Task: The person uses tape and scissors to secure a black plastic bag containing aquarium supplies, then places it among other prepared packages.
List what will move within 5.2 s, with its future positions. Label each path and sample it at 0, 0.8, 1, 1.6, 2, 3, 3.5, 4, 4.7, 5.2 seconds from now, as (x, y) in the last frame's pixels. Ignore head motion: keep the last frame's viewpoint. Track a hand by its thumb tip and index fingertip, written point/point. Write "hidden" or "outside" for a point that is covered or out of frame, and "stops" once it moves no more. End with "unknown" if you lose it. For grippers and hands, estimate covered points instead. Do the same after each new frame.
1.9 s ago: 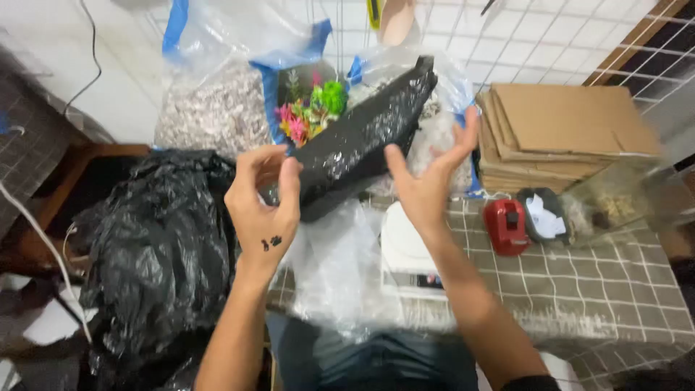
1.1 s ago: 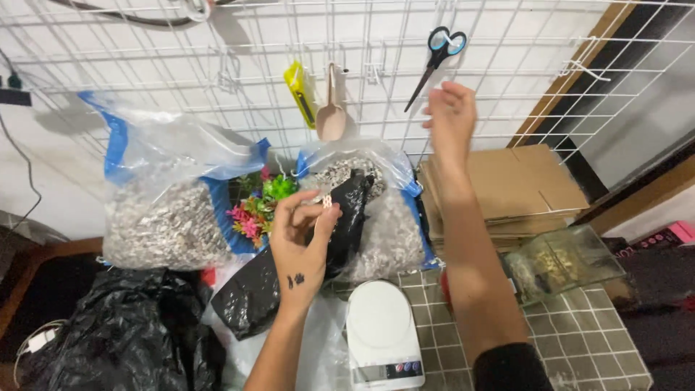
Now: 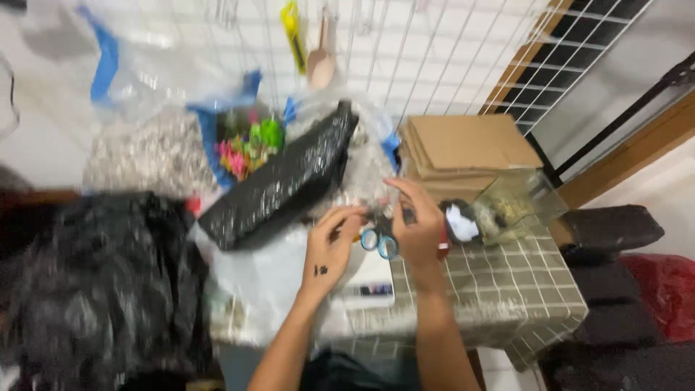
black and blue scissors: (381, 230) (343, 243) (344, 255) (344, 289) (345, 298) (335, 300) (337, 294) (373, 235) (411, 133) (427, 78)
small yellow tape roll: hidden (317, 265) (323, 267) (297, 273) (293, 278) (302, 294) (308, 301) (301, 251) (362, 134) (401, 60)
left hand: (357, 216)/(368, 212) (338, 256)/(338, 246) (319, 258)/(328, 244) (303, 279)/(299, 252) (297, 284)/(297, 262) (307, 305)/(316, 268) (313, 312)/(324, 272) (302, 261)/(290, 217) (405, 109)/(404, 81) (408, 57)/(396, 32)
right hand: (395, 198)/(386, 181) (345, 267)/(339, 231) (341, 270)/(338, 234) (344, 326)/(334, 298) (347, 342)/(339, 313) (347, 343)/(336, 321) (345, 335)/(338, 318) (365, 253)/(378, 233) (421, 135)/(419, 131) (419, 70)/(417, 68)

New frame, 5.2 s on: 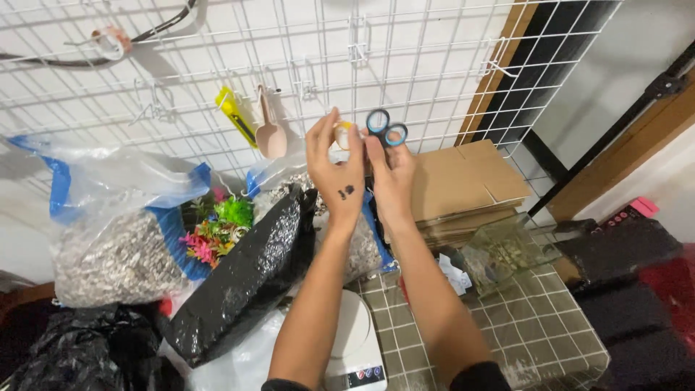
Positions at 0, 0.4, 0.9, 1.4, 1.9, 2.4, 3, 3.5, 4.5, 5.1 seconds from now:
black and blue scissors: (382, 138) (366, 96) (351, 108) stops
small yellow tape roll: (345, 134) (325, 135) (334, 217) (343, 358) (303, 390) outside outside (297, 382) (299, 353) (312, 359)
left hand: (352, 129)/(333, 107) (332, 140)/(312, 118) (344, 224)/(316, 192) (357, 374)/(335, 343) (304, 369)/(311, 349) (315, 372)/(319, 365) (314, 363)/(320, 355) (327, 360)/(329, 353) (281, 346)/(270, 321) (299, 383)/(297, 351)
right hand: (368, 139)/(367, 137) (361, 85)/(361, 85) (356, 198)/(343, 185) (343, 326)/(341, 319) (331, 337)/(330, 335) (324, 353)/(324, 352) (323, 360)/(323, 358) (329, 353)/(336, 341) (425, 330)/(415, 291) (317, 357)/(323, 337)

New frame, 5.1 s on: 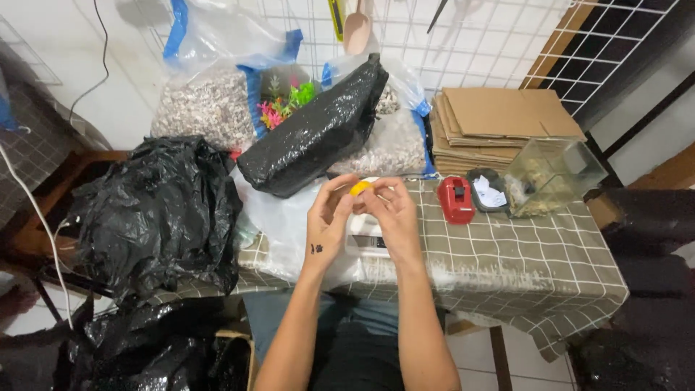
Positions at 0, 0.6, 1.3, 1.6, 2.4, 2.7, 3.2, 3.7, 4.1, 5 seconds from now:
small yellow tape roll: (362, 190) (368, 195) (359, 208) (356, 210) (354, 211) (363, 207) (363, 204) (361, 208) (356, 210) (351, 215)
left hand: (350, 196)/(352, 177) (361, 205)/(363, 195) (356, 215)/(361, 214) (356, 217)/(363, 216) (352, 218)/(362, 219) (358, 218)/(369, 214) (359, 214)/(369, 216) (355, 217)/(362, 225) (352, 220)/(359, 228) (351, 228)/(354, 235)
right hand: (365, 192)/(371, 184) (369, 195)/(366, 186) (366, 203)/(360, 191) (362, 202)/(352, 198) (360, 206)/(354, 201) (369, 200)/(362, 191) (371, 199)/(369, 189) (367, 205)/(365, 194) (363, 205)/(355, 192) (360, 208)/(349, 201)

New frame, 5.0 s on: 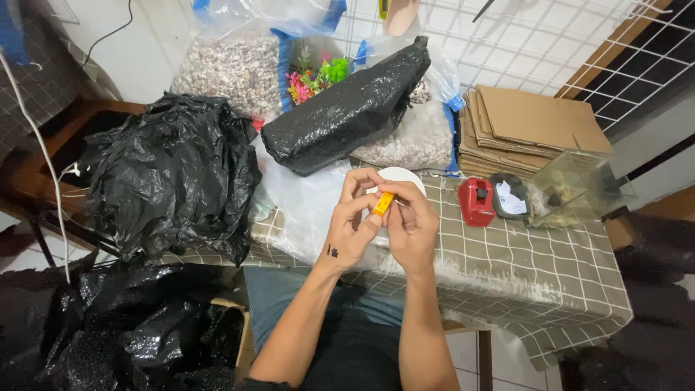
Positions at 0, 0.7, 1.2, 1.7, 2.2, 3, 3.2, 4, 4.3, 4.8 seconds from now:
small yellow tape roll: (382, 203) (383, 206) (384, 208) (384, 206) (387, 205) (392, 200) (397, 199) (403, 200) (403, 198) (396, 199)
left hand: (382, 216)/(382, 224) (383, 215)/(378, 223) (380, 214)/(387, 224) (381, 213)/(380, 226) (380, 218)/(383, 225) (388, 209)/(388, 221) (394, 215)/(396, 219) (393, 212)/(396, 199) (390, 210)/(394, 208) (383, 208)/(386, 198)
right hand: (392, 198)/(382, 189) (390, 197)/(380, 189) (394, 195)/(381, 193) (399, 195)/(382, 187) (402, 193)/(386, 186) (408, 190)/(392, 184) (411, 190)/(395, 183) (413, 194)/(408, 178) (411, 193)/(410, 177) (402, 196)/(404, 178)

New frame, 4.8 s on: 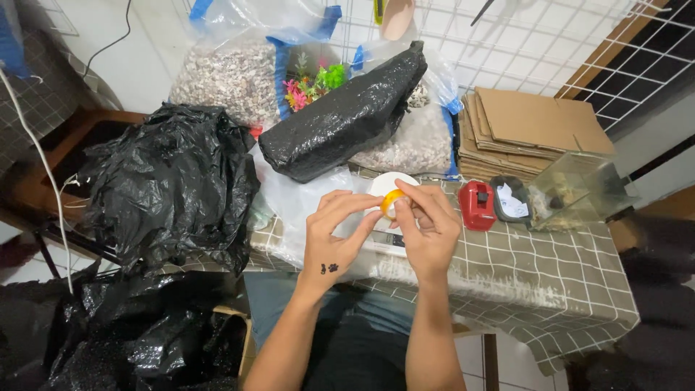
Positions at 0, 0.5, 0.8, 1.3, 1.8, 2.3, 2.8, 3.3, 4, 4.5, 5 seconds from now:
black plastic-wrapped package: (343, 116) (343, 116) (343, 116) (343, 116) (343, 116) (343, 116) (368, 86) (340, 122) (347, 129) (343, 119) (347, 137)
small yellow tape roll: (393, 203) (397, 206) (397, 202) (390, 206) (396, 188) hidden hidden hidden (383, 155) stops
left hand: (380, 212)/(382, 203) (385, 212)/(384, 208) (384, 203)/(383, 203) (389, 204)/(379, 203) (389, 186)/(385, 191) (400, 138)/(366, 99) (380, 126)/(338, 41) (352, 159)/(281, 118) (338, 169)/(315, 109) (342, 103)/(350, 97) (336, 141)/(336, 146)
right hand: (399, 199)/(401, 181) (401, 200)/(400, 185) (402, 196)/(401, 183) (393, 198)/(394, 189) (383, 197)/(390, 169) (446, 140)/(442, 139) (429, 122)/(427, 120) (390, 140)/(391, 139) (391, 136)/(391, 142) stops

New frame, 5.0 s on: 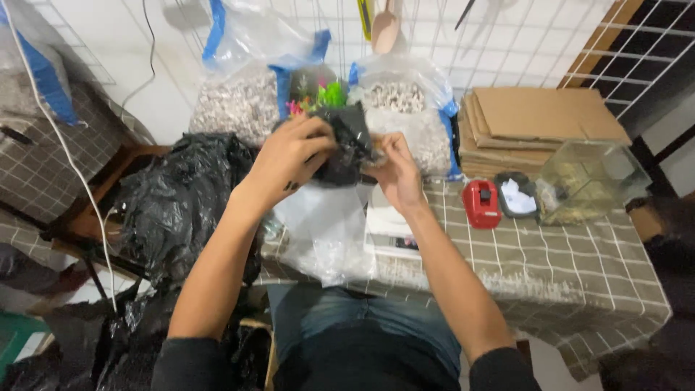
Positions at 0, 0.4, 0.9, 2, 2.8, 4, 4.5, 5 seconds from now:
black plastic-wrapped package: (339, 147) (308, 146) (305, 155) (308, 167) (307, 165) (308, 174) (305, 170) (305, 159)
small yellow tape roll: (377, 157) (364, 157) (344, 157) (364, 178) hidden (308, 117) (306, 121) hidden
left hand: (328, 151)/(328, 155) (298, 152)/(301, 147) (298, 167)/(303, 170) (295, 184)/(280, 164) (310, 176)/(312, 175) (316, 147)/(313, 138) (307, 134)/(304, 113) (293, 161)/(297, 155)
right hand: (386, 142)/(385, 147) (359, 152)/(356, 154) (352, 162)/(347, 167) (348, 173)/(342, 176) (355, 180)/(351, 185) (344, 179)/(330, 182) (341, 176)/(337, 184) (346, 176)/(344, 178)

